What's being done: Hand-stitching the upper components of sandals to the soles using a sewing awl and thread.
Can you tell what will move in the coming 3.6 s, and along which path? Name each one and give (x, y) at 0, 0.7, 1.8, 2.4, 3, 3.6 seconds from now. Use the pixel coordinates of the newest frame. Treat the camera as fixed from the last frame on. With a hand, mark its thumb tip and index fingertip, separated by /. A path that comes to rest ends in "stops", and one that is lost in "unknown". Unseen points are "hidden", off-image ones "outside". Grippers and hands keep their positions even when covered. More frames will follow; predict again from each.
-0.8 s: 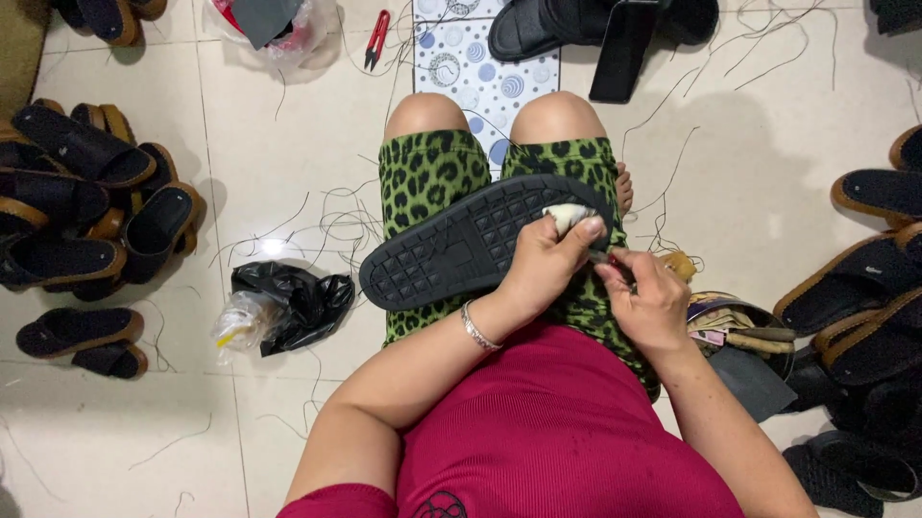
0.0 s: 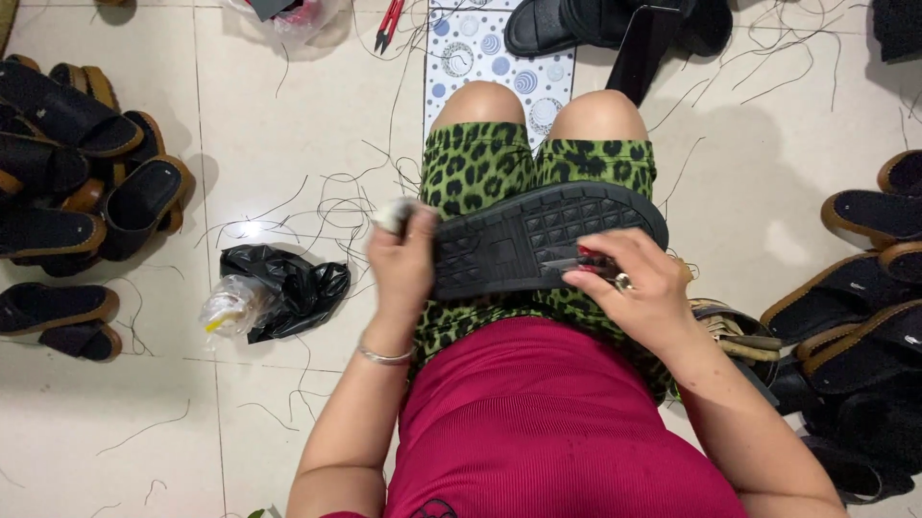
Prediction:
black sandal with treaded sole: (533, 242) (543, 244) (538, 245) (533, 243) (539, 263) (514, 264)
red thread snips: (586, 262) (526, 237) (521, 235) (512, 232) (514, 238) (663, 243)
left hand: (434, 213)/(430, 214) (437, 234)/(436, 232) (437, 253)/(394, 231) (482, 224)/(473, 227) (480, 217)/(469, 221) (359, 247)/(373, 250)
right hand: (570, 272)/(584, 243) (524, 238)/(531, 214) (516, 235)/(524, 211) (513, 234)/(517, 211) (508, 234)/(524, 220) (659, 242)/(652, 231)

